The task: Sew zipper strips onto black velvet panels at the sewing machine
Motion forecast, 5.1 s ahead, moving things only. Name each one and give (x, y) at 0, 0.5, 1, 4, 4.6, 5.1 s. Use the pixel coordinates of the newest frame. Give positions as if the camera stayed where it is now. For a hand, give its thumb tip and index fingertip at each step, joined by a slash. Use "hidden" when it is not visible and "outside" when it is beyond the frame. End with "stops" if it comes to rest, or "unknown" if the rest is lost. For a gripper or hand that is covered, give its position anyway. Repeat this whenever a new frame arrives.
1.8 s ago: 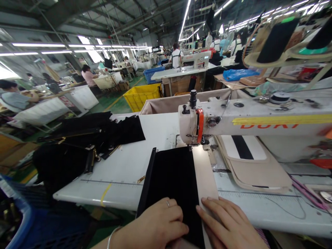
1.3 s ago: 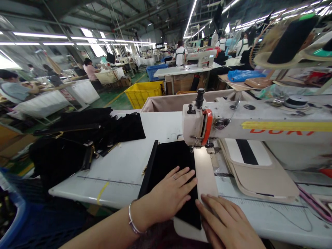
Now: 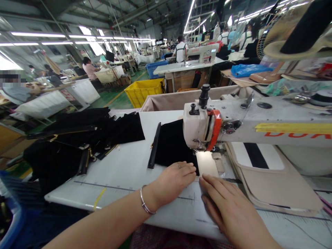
black velvet panel with zipper: (170, 145) (170, 134) (170, 130) hidden hidden hidden
beige bag panel: (207, 165) (205, 156) (204, 154) hidden hidden hidden
black velvet panel with zipper: (127, 127) (127, 127) (127, 127) (127, 127) (128, 129) (131, 120)
beige bag panel: (270, 173) (270, 173) (270, 173) (200, 206) (196, 185) (195, 189)
left hand: (191, 180)/(198, 178) (191, 163)/(194, 163) (188, 156)/(193, 157) (187, 166)/(191, 157) (123, 132)/(122, 129) (103, 108)/(104, 114)
right hand: (207, 198)/(201, 182) (201, 178)/(198, 163) (200, 171)/(196, 157) unknown

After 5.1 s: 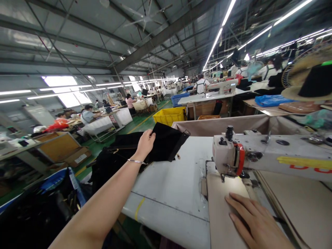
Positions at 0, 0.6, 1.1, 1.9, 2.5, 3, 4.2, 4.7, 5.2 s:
black velvet panel with zipper: (166, 142) (146, 156) (164, 193) (194, 226) (212, 227) (212, 225) (209, 221) (211, 219) (206, 205)
beige bag panel: (228, 214) (229, 221) (237, 238) (241, 244) outside outside (249, 230) (252, 229) (247, 220)
left hand: (154, 134)/(153, 137) (152, 138)/(145, 141) (154, 189)/(163, 193) (203, 185)/(202, 182) (218, 180)/(218, 180) (223, 187)/(224, 185) outside outside (234, 238)/(238, 219)
right hand: (233, 218)/(228, 200) (233, 218)/(228, 200) (235, 217)/(228, 200) (235, 208)/(227, 195) (234, 207)/(227, 190) (235, 207)/(228, 190) outside unknown

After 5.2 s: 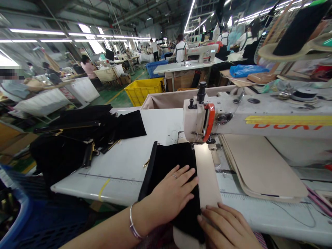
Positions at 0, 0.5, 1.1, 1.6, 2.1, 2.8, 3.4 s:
black velvet panel with zipper: (170, 176) (171, 164) (171, 146) (171, 135) (171, 128) stops
beige bag panel: (207, 180) (206, 169) (204, 160) (203, 154) (202, 149) (202, 148) (201, 147)
left hand: (194, 197)/(200, 181) (190, 214)/(198, 210) (190, 183)/(195, 180) (189, 164)/(193, 164) (188, 153)/(191, 153) (187, 150)/(192, 151) (189, 150)/(192, 151)
right hand: (212, 234)/(201, 221) (211, 214)/(199, 201) (205, 195)/(198, 182) (200, 177)/(197, 165) (196, 165)/(195, 152) stops

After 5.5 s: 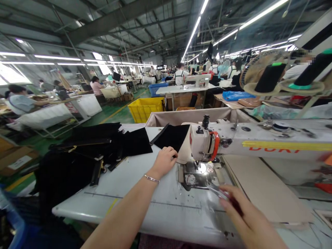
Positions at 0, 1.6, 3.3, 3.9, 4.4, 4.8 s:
beige bag panel: (265, 187) (265, 187) (228, 230) (209, 219) (203, 208) (201, 203)
pink-handled scissors: (220, 194) hidden (316, 201) stops
left hand: (176, 159)/(178, 158) (176, 158)/(178, 150) (214, 227)/(209, 222) (201, 188)/(203, 175) (185, 170)/(190, 164) (146, 151)/(148, 152)

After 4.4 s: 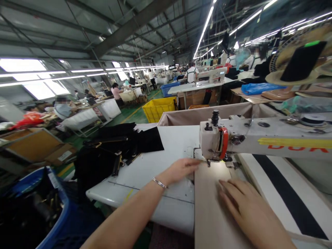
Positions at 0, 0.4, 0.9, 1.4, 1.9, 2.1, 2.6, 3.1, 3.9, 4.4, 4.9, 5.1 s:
black velvet panel with zipper: (148, 140) (148, 139) (147, 141) (148, 140) (176, 186) (177, 189) (197, 215) (197, 211) (196, 208) (195, 193) (193, 191) (193, 188)
beige bag panel: (214, 207) (212, 203) (212, 209) (214, 210) (218, 219) (218, 218) (238, 232) (237, 235) (234, 230) (227, 201) stops
left hand: (195, 169)/(200, 162) (157, 149)/(160, 150) (157, 150)/(159, 151) (154, 152)/(156, 154) (180, 156)/(182, 156) (186, 158)/(185, 155) (205, 170)/(204, 169) (204, 166)/(203, 166) (206, 175)/(210, 169) outside (210, 244)/(222, 225) (215, 226)/(224, 206)
right hand: (224, 197)/(220, 186) (218, 194)/(214, 179) (219, 193)/(214, 179) (217, 185)/(212, 175) (216, 185)/(210, 174) (216, 185)/(210, 174) (219, 184)/(213, 172) (214, 183)/(211, 169) (215, 184)/(212, 173) outside/(226, 235) outside/(225, 240) outside/(223, 233)

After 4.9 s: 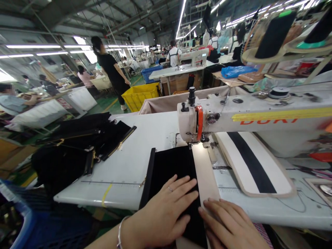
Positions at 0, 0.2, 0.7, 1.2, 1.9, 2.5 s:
black velvet panel with zipper: (170, 176) (171, 175) (170, 163) (171, 151) (168, 136) (168, 129)
beige bag panel: (205, 178) (206, 177) (203, 169) (202, 161) (200, 152) (199, 148)
left hand: (188, 220)/(199, 201) (194, 203)/(201, 184) (190, 206)/(197, 198) (190, 186)/(196, 185) (187, 160)/(192, 159) (186, 149)/(190, 151)
right hand: (214, 228)/(202, 213) (213, 222)/(201, 207) (210, 211)/(197, 196) (209, 197)/(199, 184) (199, 175)/(196, 161) (196, 164)/(193, 152)

